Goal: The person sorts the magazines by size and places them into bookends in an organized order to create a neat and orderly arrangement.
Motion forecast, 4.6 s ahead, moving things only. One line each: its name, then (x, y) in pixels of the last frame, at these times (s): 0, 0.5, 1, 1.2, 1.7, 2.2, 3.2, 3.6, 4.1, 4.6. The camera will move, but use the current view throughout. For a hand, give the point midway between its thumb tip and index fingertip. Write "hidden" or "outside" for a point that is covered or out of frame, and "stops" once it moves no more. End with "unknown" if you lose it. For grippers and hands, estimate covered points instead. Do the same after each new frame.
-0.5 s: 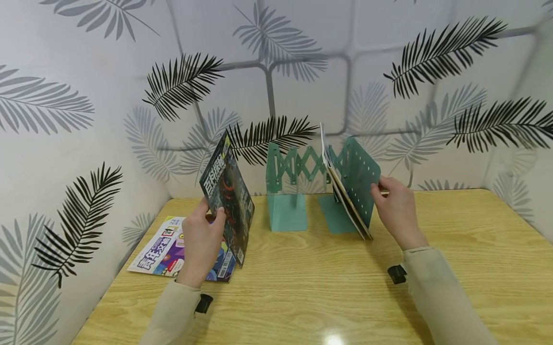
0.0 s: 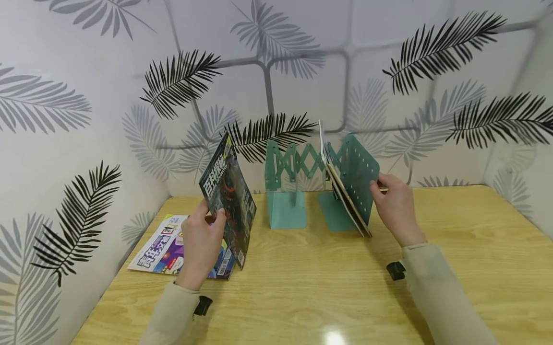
dark-covered magazine: (230, 199) (229, 201) (231, 206) (231, 207) (232, 213) (235, 219) (247, 227) (252, 223) (256, 216) (259, 207)
left hand: (229, 202) (227, 206) (227, 211) (227, 213) (227, 224) (228, 233) (240, 240) (246, 234) (250, 227) (255, 217)

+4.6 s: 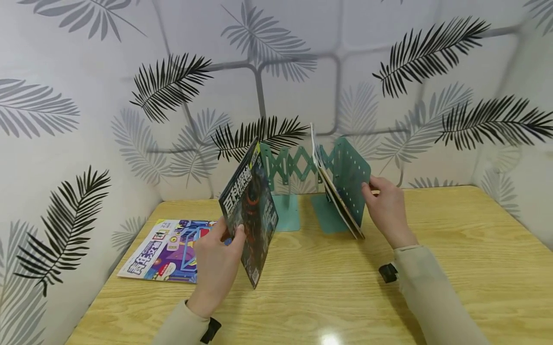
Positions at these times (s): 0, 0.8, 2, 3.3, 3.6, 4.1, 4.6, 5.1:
dark-covered magazine: (251, 211) (255, 203) (260, 192) (264, 185) stops
left hand: (247, 220) (252, 209) (259, 194) (263, 186) (262, 185) (263, 184) (263, 186) (260, 190)

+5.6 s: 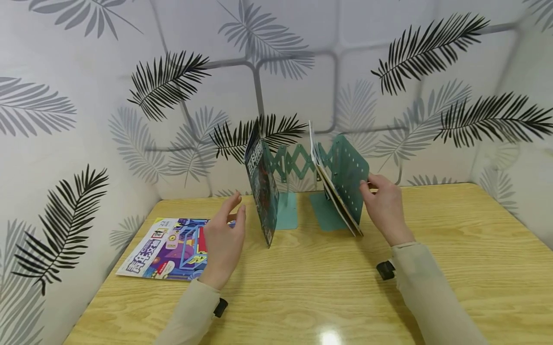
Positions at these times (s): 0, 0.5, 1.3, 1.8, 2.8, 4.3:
left hand: (247, 198) (230, 208) (198, 227) (176, 246) (157, 266) (160, 261)

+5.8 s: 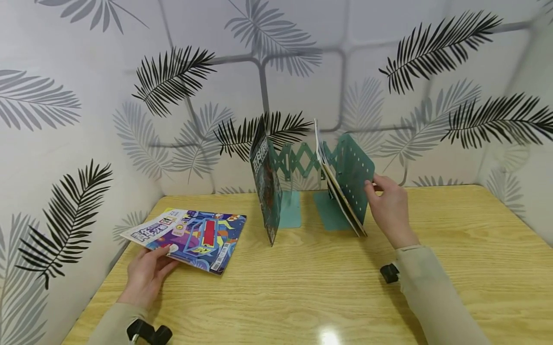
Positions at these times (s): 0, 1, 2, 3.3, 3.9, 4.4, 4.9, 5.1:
colorful purple and white magazine: (187, 236) (190, 232) (192, 217) (196, 210) (197, 211) (195, 219) (194, 229) (196, 233)
left hand: (174, 237) (174, 226) (178, 211) (186, 210) (187, 214) (184, 223) (181, 232) (181, 237)

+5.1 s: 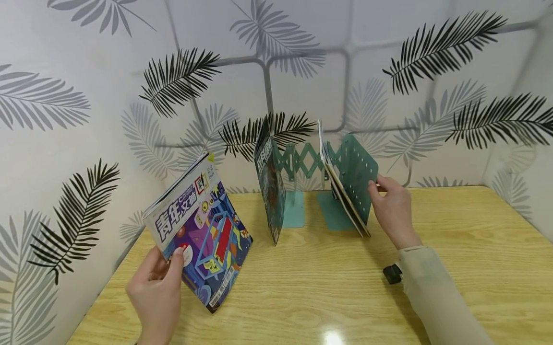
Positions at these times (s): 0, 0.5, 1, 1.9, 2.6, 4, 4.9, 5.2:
colorful purple and white magazine: (201, 231) (209, 249) (224, 257) (251, 244) (269, 229) (274, 210) (278, 198) (280, 194)
left hand: (187, 235) (192, 256) (207, 266) (232, 253) (251, 236) (257, 212) (267, 196) (269, 192)

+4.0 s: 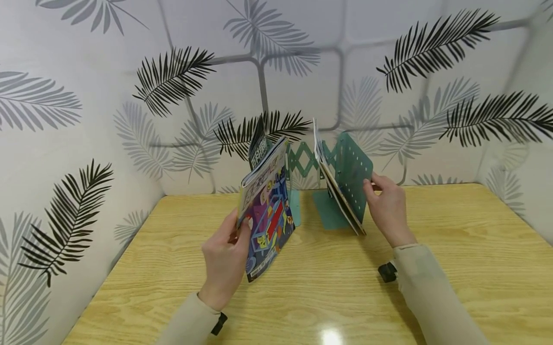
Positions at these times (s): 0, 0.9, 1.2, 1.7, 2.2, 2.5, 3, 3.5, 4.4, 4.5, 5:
colorful purple and white magazine: (269, 209) (273, 197) (275, 193) (278, 188) (281, 183) (282, 181) (283, 176) (283, 177) (280, 179) (281, 178) (284, 175)
left hand: (251, 211) (262, 195) (264, 191) (267, 187) (272, 183) (274, 180) (276, 178) (278, 183) (281, 190) (282, 189) (287, 184)

